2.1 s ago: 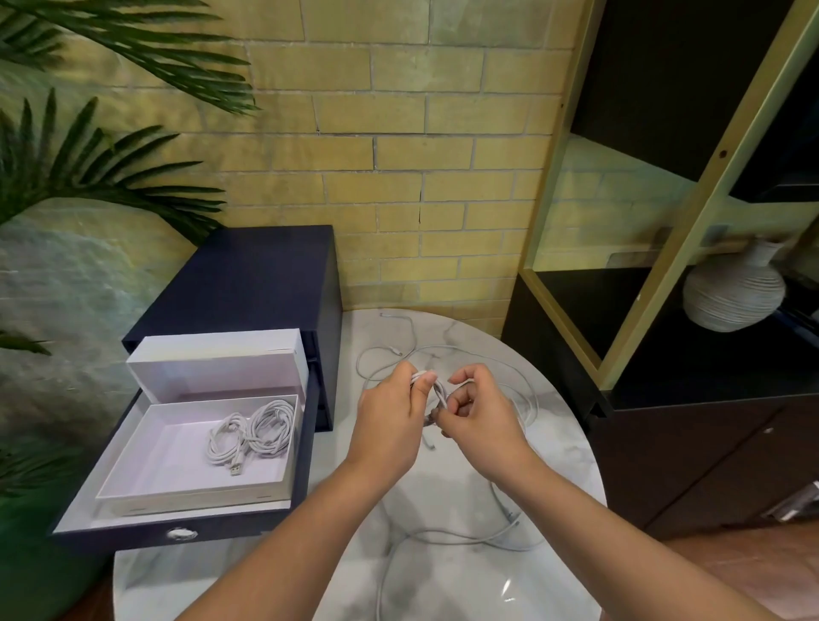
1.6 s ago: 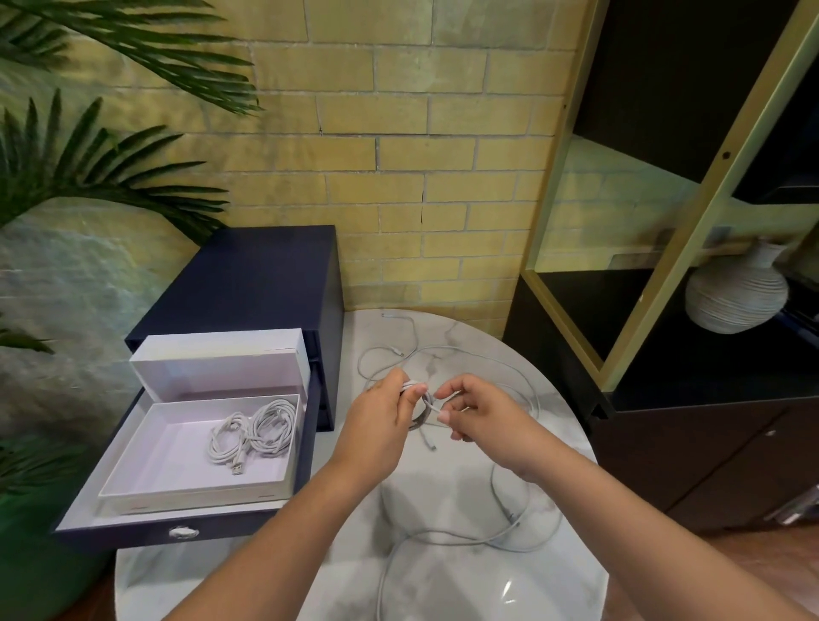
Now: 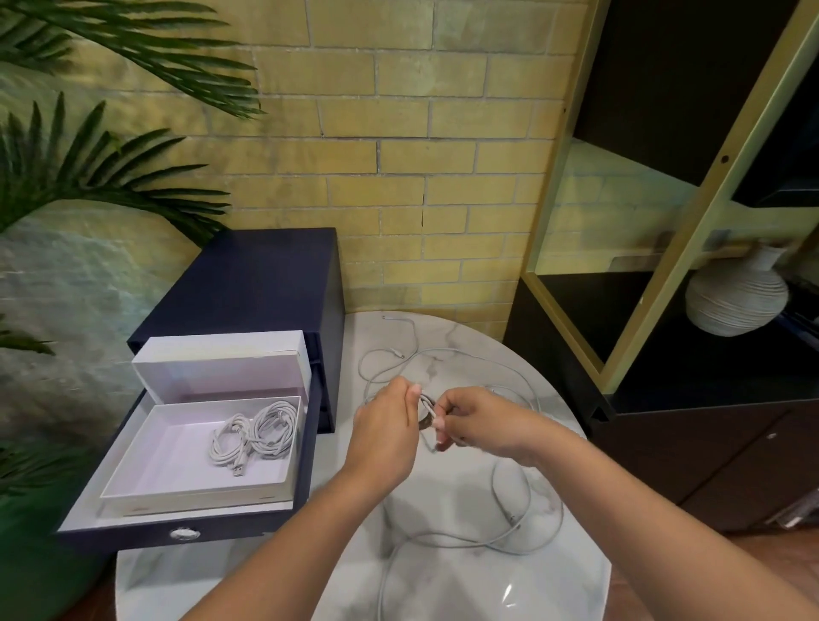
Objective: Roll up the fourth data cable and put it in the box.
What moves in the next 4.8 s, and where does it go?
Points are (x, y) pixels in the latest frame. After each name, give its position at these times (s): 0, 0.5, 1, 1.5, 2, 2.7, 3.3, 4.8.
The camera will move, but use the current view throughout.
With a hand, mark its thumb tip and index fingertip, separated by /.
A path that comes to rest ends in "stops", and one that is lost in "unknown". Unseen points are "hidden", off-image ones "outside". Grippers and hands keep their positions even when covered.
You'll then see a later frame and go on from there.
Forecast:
white data cable: (426, 412) (427, 409) (431, 396) (427, 392) (428, 392) (423, 394) (414, 395) (426, 412)
left hand: (416, 378)/(411, 408) (406, 367)/(413, 400) (418, 373)/(420, 390) (416, 374)/(417, 380) (414, 382)/(413, 389) (408, 369)/(409, 383) (400, 366)/(404, 381) (407, 403)/(403, 391)
right hand: (432, 419)/(431, 427) (447, 390)/(441, 389) (443, 395)/(441, 387) (436, 392)/(435, 380) (441, 394)/(440, 380) (431, 411)/(429, 375) (422, 405)/(416, 371) (445, 405)/(436, 383)

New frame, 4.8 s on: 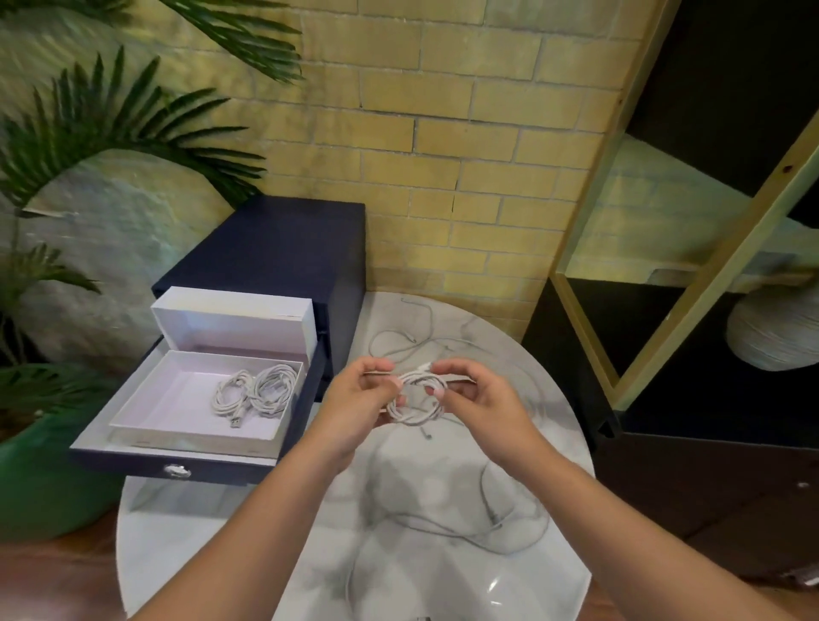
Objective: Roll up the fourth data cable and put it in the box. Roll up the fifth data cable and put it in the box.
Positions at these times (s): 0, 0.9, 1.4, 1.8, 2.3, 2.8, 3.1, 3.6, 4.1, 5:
white data cable: (415, 396) (220, 370) (233, 384) (232, 385) (237, 386) (238, 385) (238, 384) (235, 384) stops
left hand: (398, 384)/(396, 371) (197, 366)/(196, 356) (209, 383)/(211, 371) (233, 386)/(236, 358) (239, 382)/(238, 359) (238, 381)/(235, 357) (241, 382)/(238, 358) (234, 369)/(235, 362) (365, 426)/(376, 422) (363, 526)/(368, 520)
right hand: (435, 391)/(429, 368) (272, 413)/(285, 376) (271, 414)/(283, 382) (270, 415)/(281, 385) (271, 416)/(282, 387) (260, 413)/(283, 381) (259, 414)/(282, 381) (272, 398)/(283, 365) (412, 446)/(411, 432) (489, 543)/(475, 540)

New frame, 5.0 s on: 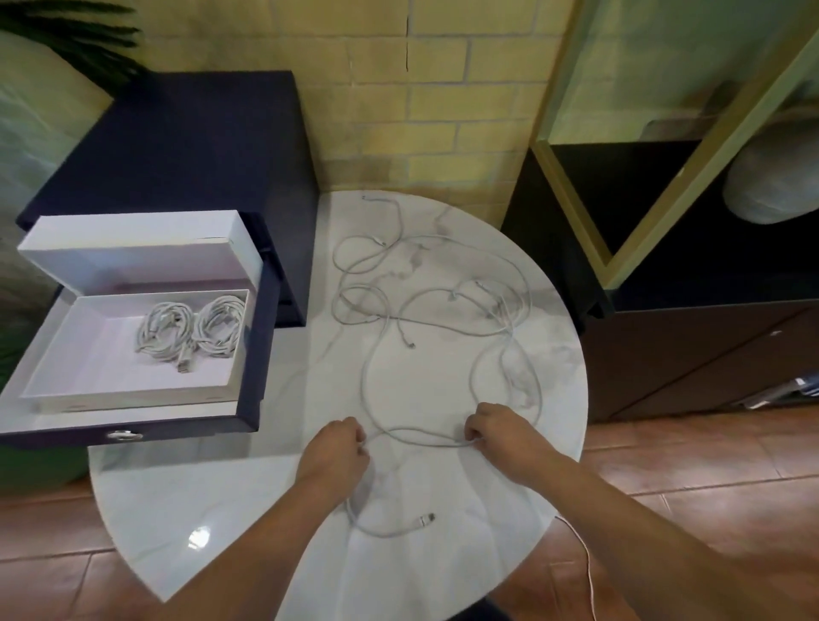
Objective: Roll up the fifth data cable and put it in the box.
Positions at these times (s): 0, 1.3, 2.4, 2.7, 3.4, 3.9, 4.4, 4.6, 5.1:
white data cable: (416, 433) (459, 213) (425, 337) (410, 365) (412, 367) (417, 343) (438, 278) (444, 259) (433, 275)
left hand: (356, 445)/(360, 437) (373, 279)/(381, 325) (357, 232)/(375, 219) (363, 224)/(382, 226) (399, 215)/(435, 213) (382, 283)/(404, 291) (412, 297)/(432, 313) (389, 271)/(415, 290) (421, 237)/(467, 264)
right hand: (484, 439)/(470, 437) (535, 246)/(536, 261) (462, 359)/(477, 372) (444, 384)/(452, 396) (442, 392)/(451, 400) (442, 348)/(454, 365) (472, 250)/(466, 262) (501, 249)/(492, 254) (462, 293)/(467, 313)

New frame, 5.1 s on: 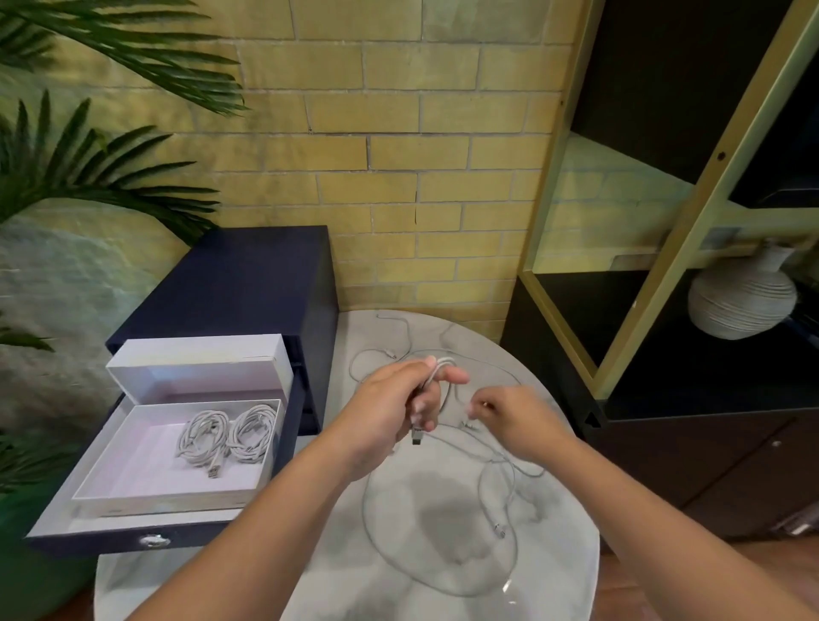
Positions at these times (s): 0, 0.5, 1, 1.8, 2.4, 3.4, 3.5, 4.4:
white data cable: (439, 387) (404, 410) (408, 402) (416, 377) (418, 389) (416, 379) (418, 377) (402, 387)
left hand: (430, 359)/(465, 380) (405, 374)/(411, 346) (419, 412)/(412, 420) (401, 357)/(427, 386) (417, 353)/(412, 327) (399, 386)/(413, 403) (403, 383)/(424, 402) (414, 386)/(424, 379)
right hand: (465, 403)/(470, 421) (412, 448)/(419, 465) (440, 383)/(448, 392) (449, 362)/(453, 373) (416, 421)/(408, 416) (441, 362)/(439, 371) (443, 355)/(443, 362) (409, 446)/(409, 446)

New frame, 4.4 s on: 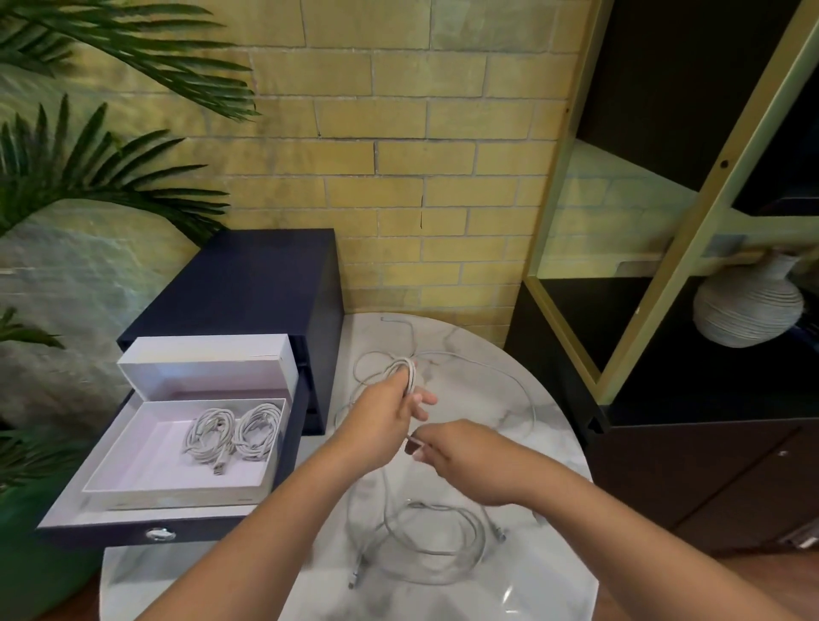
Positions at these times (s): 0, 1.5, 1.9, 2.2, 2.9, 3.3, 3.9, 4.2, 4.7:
white data cable: (406, 388) (438, 424) (441, 427) (446, 430) (480, 457) (485, 456) (453, 454) (433, 441) (392, 408)
left hand: (418, 387)/(427, 380) (437, 404)/(445, 409) (441, 406)/(448, 408) (443, 408)/(452, 411) (477, 433)/(491, 437) (487, 441)/(491, 445) (454, 435)/(456, 435) (430, 416)/(448, 421) (386, 393)/(404, 384)
right hand: (411, 445)/(412, 446) (446, 400)/(431, 377) (447, 412)/(430, 381) (452, 414)/(433, 381) (486, 405)/(463, 388) (501, 411)/(488, 414) (452, 401)/(450, 406) (436, 385)/(433, 387) (410, 395)/(408, 397)

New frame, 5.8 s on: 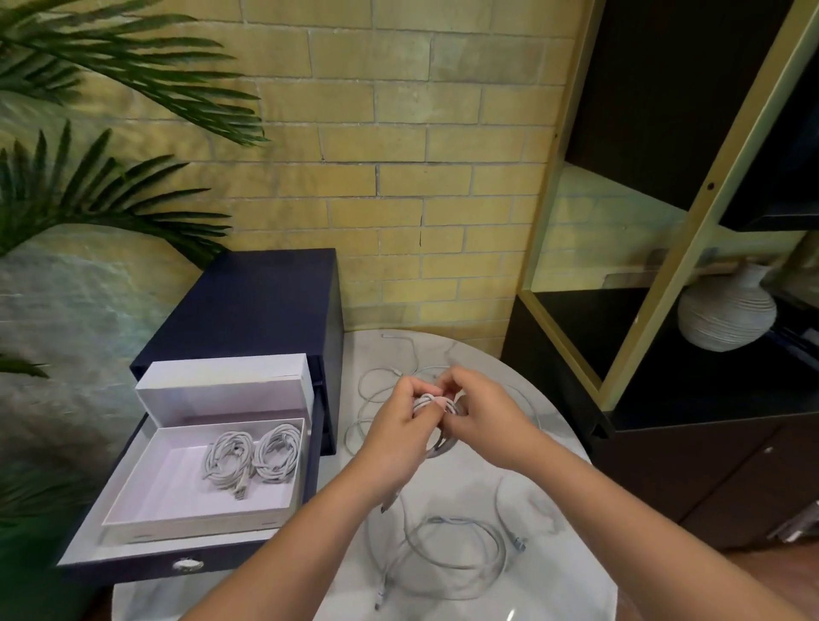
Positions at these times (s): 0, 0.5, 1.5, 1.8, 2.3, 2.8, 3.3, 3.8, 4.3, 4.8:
white data cable: (438, 420) (422, 375) (408, 270) (400, 250) (402, 286) (407, 301) (420, 316) (419, 326) (420, 339) (408, 338)
left hand: (441, 395)/(443, 396) (419, 344)/(422, 346) (408, 237)/(410, 255) (395, 214)/(392, 244) (410, 255)/(395, 285) (401, 266)/(409, 294) (416, 274)/(400, 314) (446, 344)/(448, 307) (428, 306)/(435, 328) (404, 301)/(388, 334)
right hand: (434, 412)/(433, 398) (434, 374)/(417, 365) (450, 233)/(430, 230) (451, 227)/(430, 223) (434, 239)/(435, 243) (410, 311)/(420, 273) (424, 306)/(441, 302) (427, 317)/(418, 310) (437, 334)/(428, 325) (448, 346)/(450, 334)

